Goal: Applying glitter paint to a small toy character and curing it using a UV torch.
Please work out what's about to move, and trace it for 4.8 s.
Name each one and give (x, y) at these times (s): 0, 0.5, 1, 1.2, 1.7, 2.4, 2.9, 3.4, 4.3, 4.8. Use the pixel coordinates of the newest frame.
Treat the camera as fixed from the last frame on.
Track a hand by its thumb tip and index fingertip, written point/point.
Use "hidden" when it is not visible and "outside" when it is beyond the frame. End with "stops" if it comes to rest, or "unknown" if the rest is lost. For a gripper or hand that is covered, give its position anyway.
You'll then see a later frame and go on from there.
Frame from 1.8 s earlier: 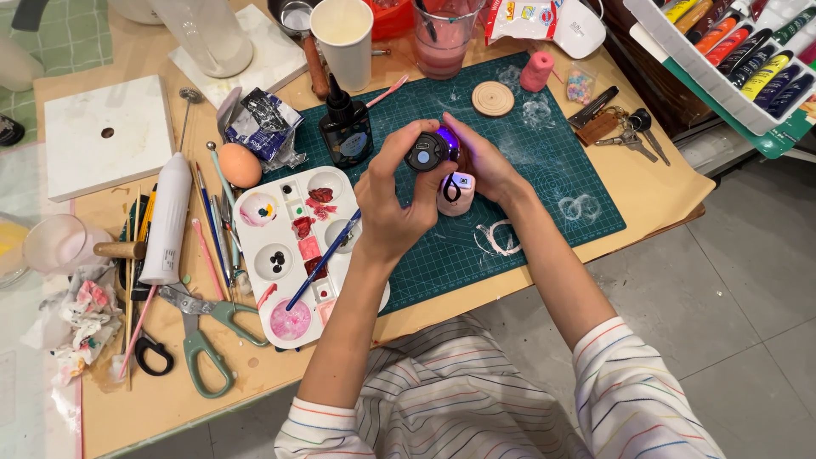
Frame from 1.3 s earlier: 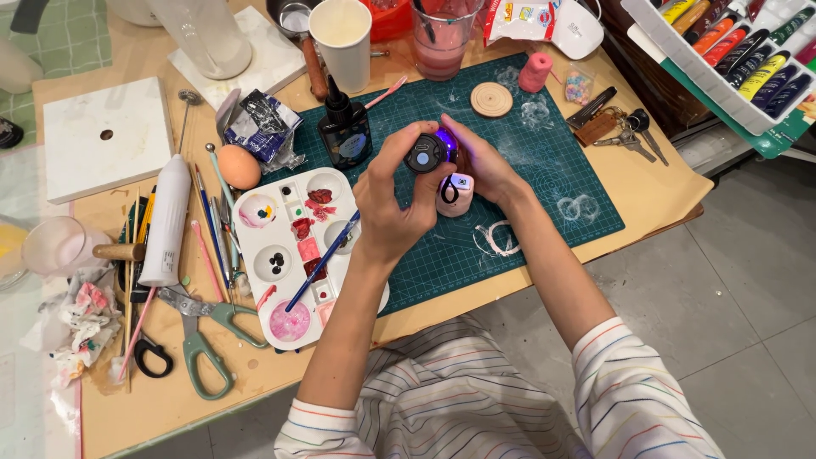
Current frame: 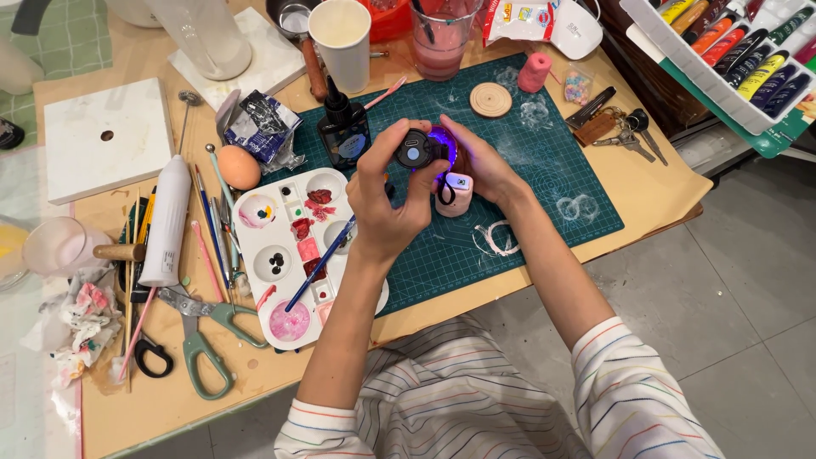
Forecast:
black UV torch: (420, 149) (427, 154) (430, 156) (430, 156) (421, 154) (402, 151) stops
left hand: (443, 157)/(401, 128) (451, 162)/(408, 134) (454, 163)/(414, 134) (452, 162)/(413, 135) (449, 163)/(408, 134) (430, 155)/(373, 133) stops
right hand: (446, 119)/(423, 141) (445, 118)/(428, 136) (446, 119)/(429, 138) (445, 119)/(430, 138) (454, 112)/(424, 142) (433, 153)/(425, 154) (444, 139)/(434, 141) (444, 135)/(431, 145) (446, 125)/(426, 136) (446, 127)/(427, 137)

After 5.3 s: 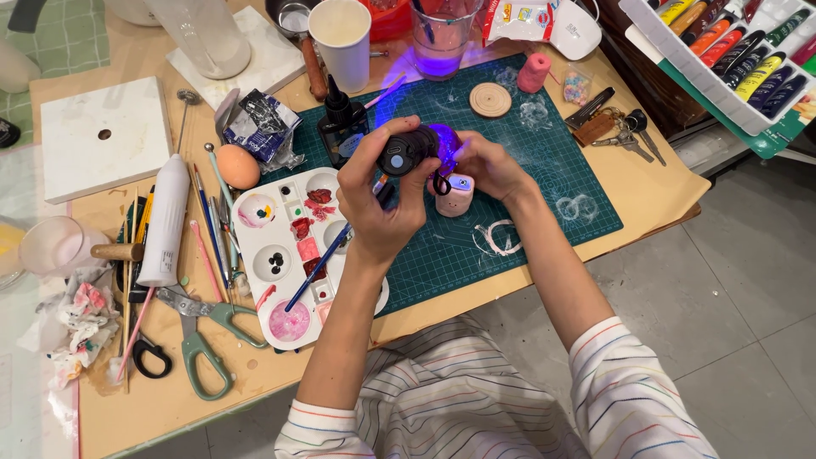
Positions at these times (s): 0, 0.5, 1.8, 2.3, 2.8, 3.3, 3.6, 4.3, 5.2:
black UV torch: (408, 150) (410, 152) (419, 156) (426, 155) (437, 158) (436, 158) (435, 158) (430, 155) (428, 153)
left hand: (437, 156)/(382, 133) (440, 155)/(386, 133) (449, 163)/(397, 135) (452, 163)/(405, 134) (459, 167)/(423, 137) (459, 166)/(425, 135) (457, 165)/(425, 135) (453, 163)/(420, 135) (451, 162)/(416, 133)
right hand: (461, 154)/(432, 151) (459, 158)/(438, 148) (458, 150)/(434, 145) (462, 119)/(428, 141) (451, 121)/(430, 139) stops

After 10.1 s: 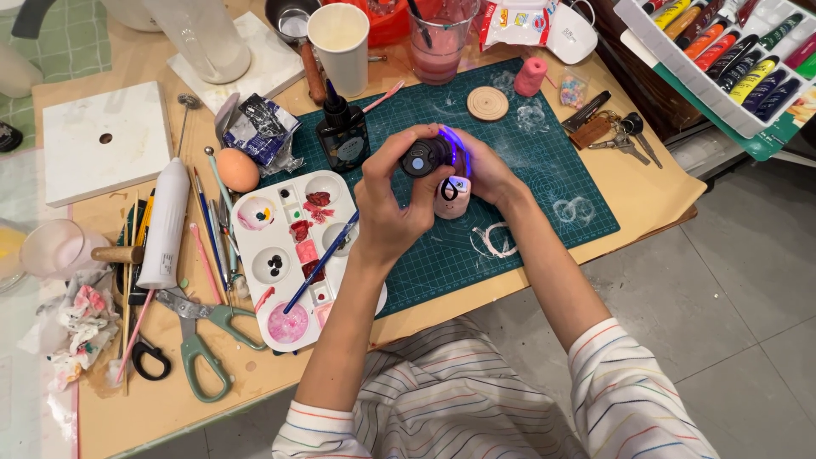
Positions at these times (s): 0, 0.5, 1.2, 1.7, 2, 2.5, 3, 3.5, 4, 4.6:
black UV torch: (426, 156) (424, 155) (425, 156) (429, 158) (429, 158) (426, 156) (423, 152) (417, 151) (409, 149) (407, 146)
left hand: (450, 164)/(408, 137) (450, 163)/(408, 136) (451, 164)/(408, 137) (452, 165)/(412, 138) (454, 168)/(414, 139) (452, 166)/(411, 136) (448, 166)/(407, 132) (445, 162)/(403, 132) (437, 154)/(392, 130) (430, 154)/(383, 126)

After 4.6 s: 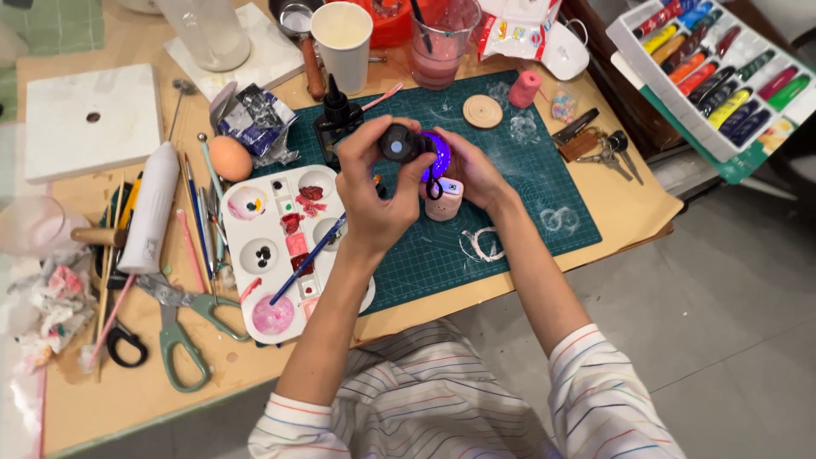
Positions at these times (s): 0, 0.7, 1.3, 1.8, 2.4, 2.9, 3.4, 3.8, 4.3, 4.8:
black UV torch: (405, 144) (397, 111) (401, 116) (390, 124) (432, 143) (430, 150) (433, 152) (436, 153) (428, 153) (416, 147)
left hand: (428, 154)/(384, 123) (420, 118)/(380, 70) (424, 131)/(386, 78) (414, 134)/(365, 88) (454, 159)/(419, 120) (455, 161)/(416, 127) (457, 164)/(420, 133) (459, 170)/(422, 133) (453, 162)/(412, 132) (442, 156)/(399, 128)
right hand: (444, 129)/(419, 144) (441, 122)/(415, 129) (444, 116)/(420, 126) (449, 115)/(426, 135) (454, 116)/(434, 121) (454, 113)/(426, 123) (456, 121)/(437, 123) (451, 115)/(433, 127) (452, 122)/(434, 127) (447, 120)/(430, 130)

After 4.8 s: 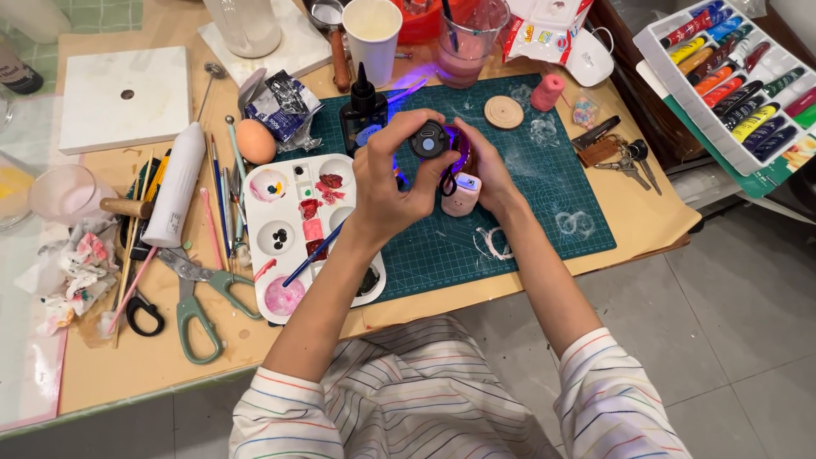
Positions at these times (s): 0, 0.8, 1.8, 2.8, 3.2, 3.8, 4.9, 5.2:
right hand: (462, 121)/(444, 130) (462, 119)/(444, 129) (452, 137)/(440, 145) (454, 135)/(438, 146) (451, 143)/(439, 151) (458, 136)/(442, 147) (456, 124)/(432, 137) (454, 128)/(434, 141)

